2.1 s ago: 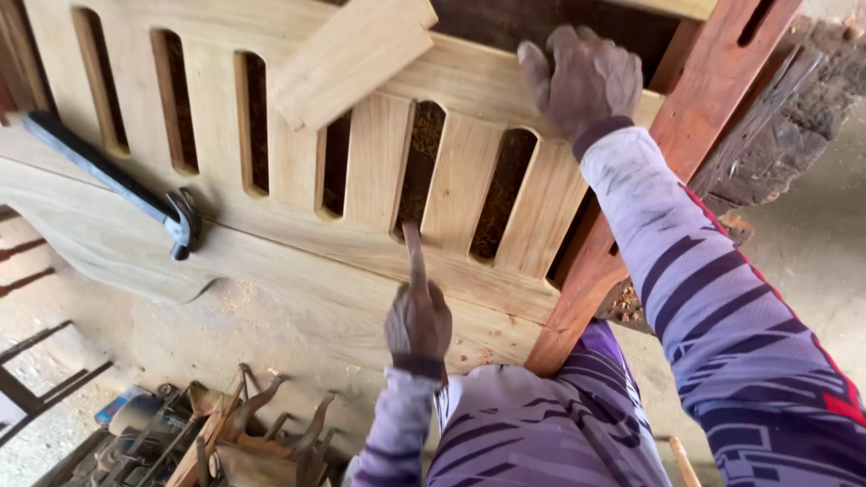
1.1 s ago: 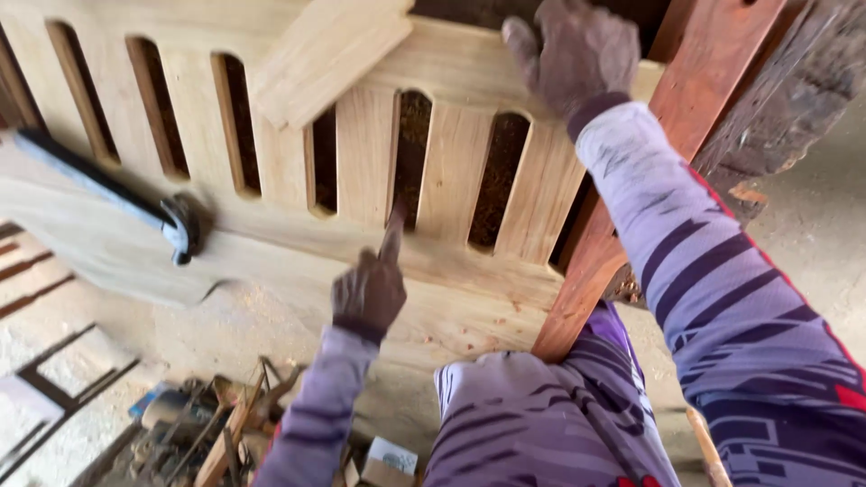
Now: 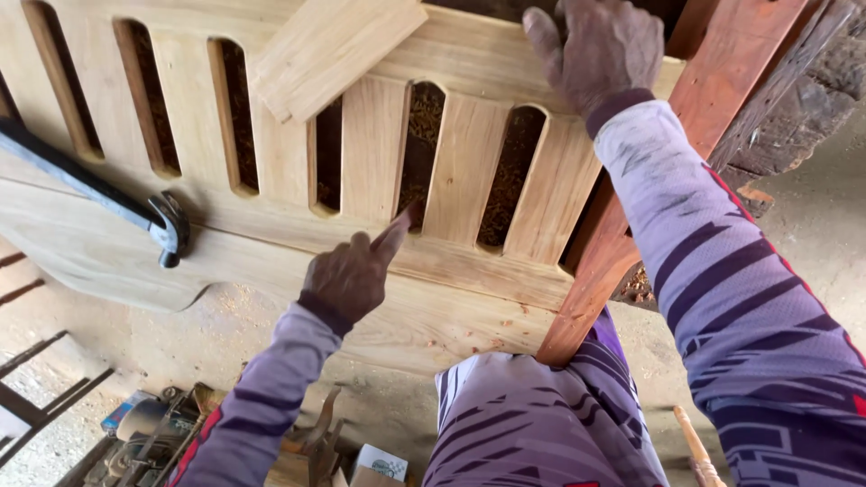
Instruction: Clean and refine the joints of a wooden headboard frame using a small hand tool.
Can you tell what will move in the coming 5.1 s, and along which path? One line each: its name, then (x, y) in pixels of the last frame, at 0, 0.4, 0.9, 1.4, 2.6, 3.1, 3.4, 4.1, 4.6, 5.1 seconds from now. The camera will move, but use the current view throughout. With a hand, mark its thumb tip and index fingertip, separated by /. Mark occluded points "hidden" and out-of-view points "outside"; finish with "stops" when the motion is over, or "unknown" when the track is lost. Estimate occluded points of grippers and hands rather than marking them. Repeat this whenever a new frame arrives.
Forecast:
slim red-handled hand tool: (380, 250) (376, 264) (385, 255) (373, 260) (390, 255) (381, 298) (379, 297) (420, 280) stops
left hand: (378, 251)/(399, 211) (369, 268)/(400, 227) (378, 260)/(405, 219) (366, 261)/(399, 225) (400, 264)/(400, 213) (395, 277)/(403, 227) (402, 275)/(407, 229) (434, 296)/(409, 251) (433, 301)/(411, 261) (428, 302)/(407, 260)

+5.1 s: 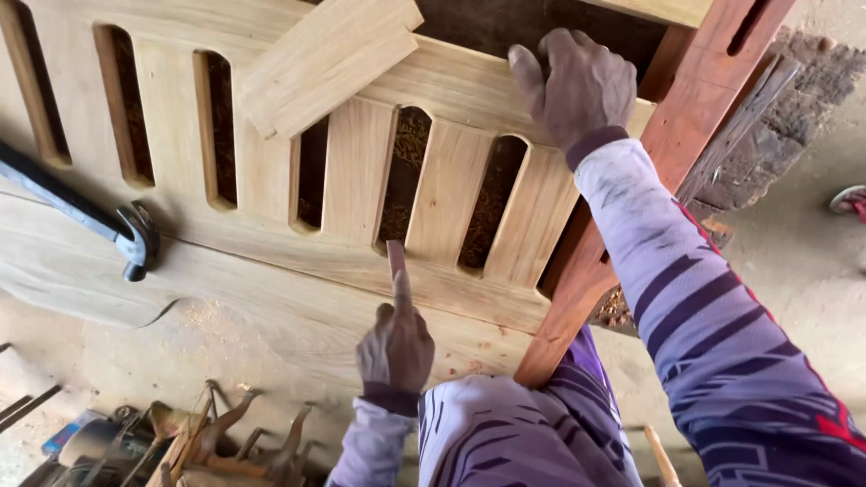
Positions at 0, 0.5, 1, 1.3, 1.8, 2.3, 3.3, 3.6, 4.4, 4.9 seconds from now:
slim red-handled hand tool: (402, 292) (401, 285) (403, 280) (393, 274) (386, 283) (348, 307) (360, 292) (356, 297) (359, 300) (375, 301)
left hand: (410, 312)/(390, 268) (416, 301)/(397, 257) (412, 297)/(395, 255) (404, 290)/(387, 245) (397, 293)/(384, 241) (373, 272)/(386, 250) (393, 265)/(397, 271) (392, 263)/(401, 243) (396, 251)/(393, 271) (391, 255)/(397, 260)

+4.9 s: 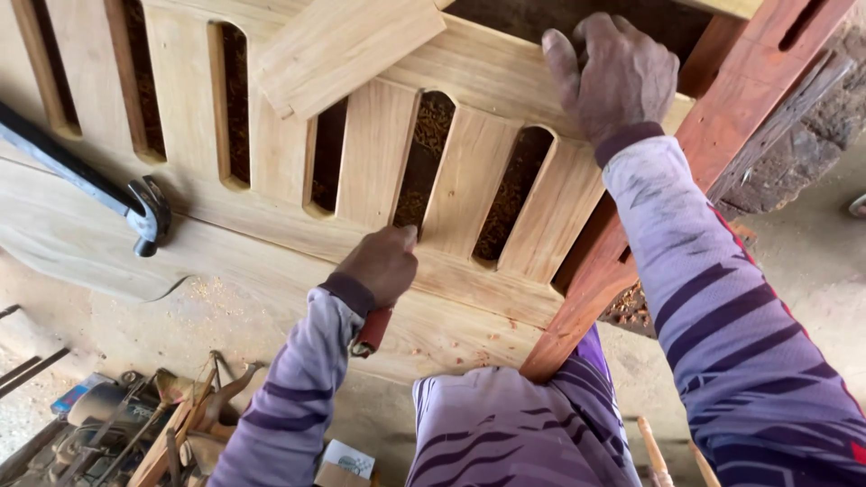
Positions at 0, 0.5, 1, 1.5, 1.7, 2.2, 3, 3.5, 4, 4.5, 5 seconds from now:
slim red-handled hand tool: (386, 296) (364, 287) (372, 300) (385, 314) (311, 338) (367, 294) (405, 315) (413, 309) (364, 306) (366, 272) (365, 271)
left hand: (404, 250)/(408, 255) (416, 251)/(410, 264) (413, 242)/(411, 269) (403, 265)/(408, 247) (341, 285)/(366, 225) (394, 257)/(396, 263) (415, 284)/(403, 237) (421, 290)/(388, 230) (397, 263)/(398, 266) (400, 247)/(394, 251) (396, 247)/(386, 255)
right hand: (557, 44)/(582, 57) (551, 47)/(582, 64) (560, 39)/(585, 47) (560, 35)/(584, 39) (566, 29)/(583, 43) (558, 21)/(584, 34) (558, 33)/(581, 46) (557, 37)/(581, 52) (566, 32)/(588, 49) (545, 40)/(575, 56) (538, 49)/(572, 57)

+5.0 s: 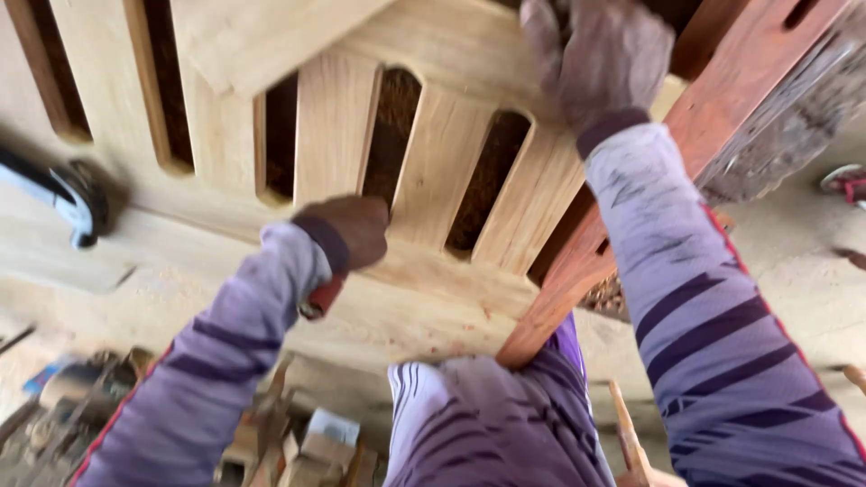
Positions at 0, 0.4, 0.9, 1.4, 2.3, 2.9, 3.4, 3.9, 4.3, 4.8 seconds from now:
slim red-handled hand tool: (341, 268) (333, 295) (335, 291) (341, 264) (339, 300) (324, 300) (349, 276) (334, 299) (344, 277) (324, 299)
left hand: (373, 241)/(363, 248) (371, 257)/(367, 255) (372, 245)/(374, 240) (372, 230)/(369, 228) (379, 246)/(370, 249) (370, 250)/(364, 253) (374, 240)/(364, 242) (352, 249)/(360, 222) (365, 239)/(360, 240) (350, 259)/(359, 232)
right hand: (528, 10)/(568, 20) (534, 6)/(568, 17) outside/(570, 4) outside/(564, 5) outside/(569, 12) outside/(563, 8) (530, 2)/(566, 7) (521, 2)/(563, 19) (528, 5)/(567, 15) (527, 8)/(565, 20)

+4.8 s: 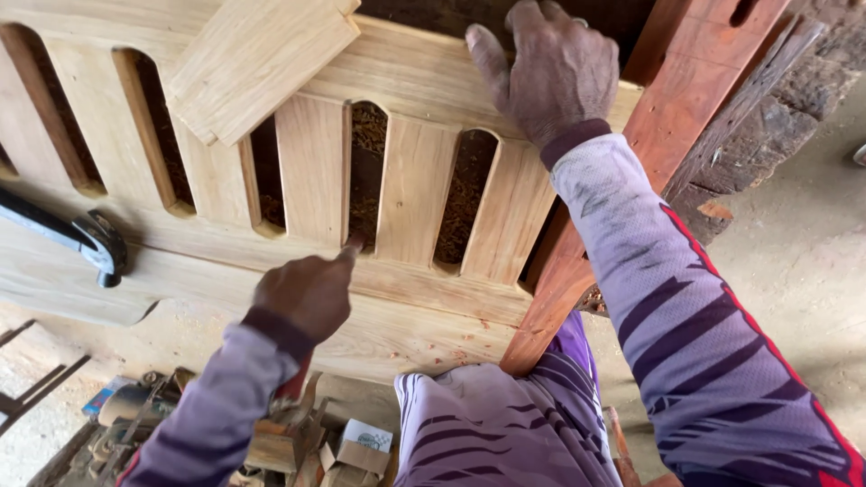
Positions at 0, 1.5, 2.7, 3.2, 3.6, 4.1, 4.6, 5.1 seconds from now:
slim red-handled hand tool: (318, 322) (346, 321) (311, 311) (267, 338) (277, 310) (277, 323) (285, 307) (296, 313)
left hand: (340, 283)/(350, 256) (358, 275)/(353, 258) (330, 276)/(344, 238) (300, 293)/(331, 252) (295, 281)/(337, 237) (306, 279)/(331, 244) (307, 273)/(340, 236) (322, 277)/(357, 232)
right hand: (476, 37)/(516, 43) (488, 32)/(527, 34) (523, 30)/(543, 33) unknown

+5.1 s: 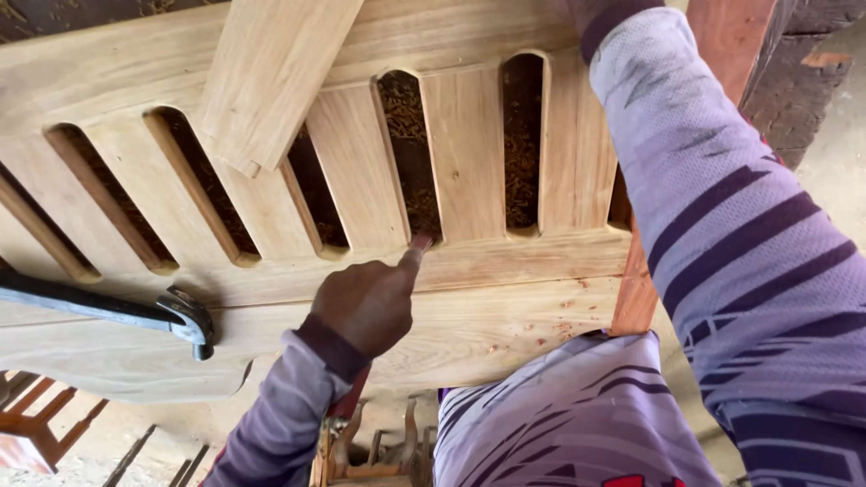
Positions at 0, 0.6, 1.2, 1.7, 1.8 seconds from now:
slim red-handled hand tool: (379, 333) (357, 336) (390, 339) (400, 349) (381, 349)
left hand: (395, 289)/(417, 235) (383, 294)/(415, 237) (404, 297)/(409, 237) (412, 297)/(412, 245) (402, 305)/(410, 250)
right hand: (556, 64)/(565, 69) (552, 76)/(559, 83) (548, 81)/(555, 89) stops

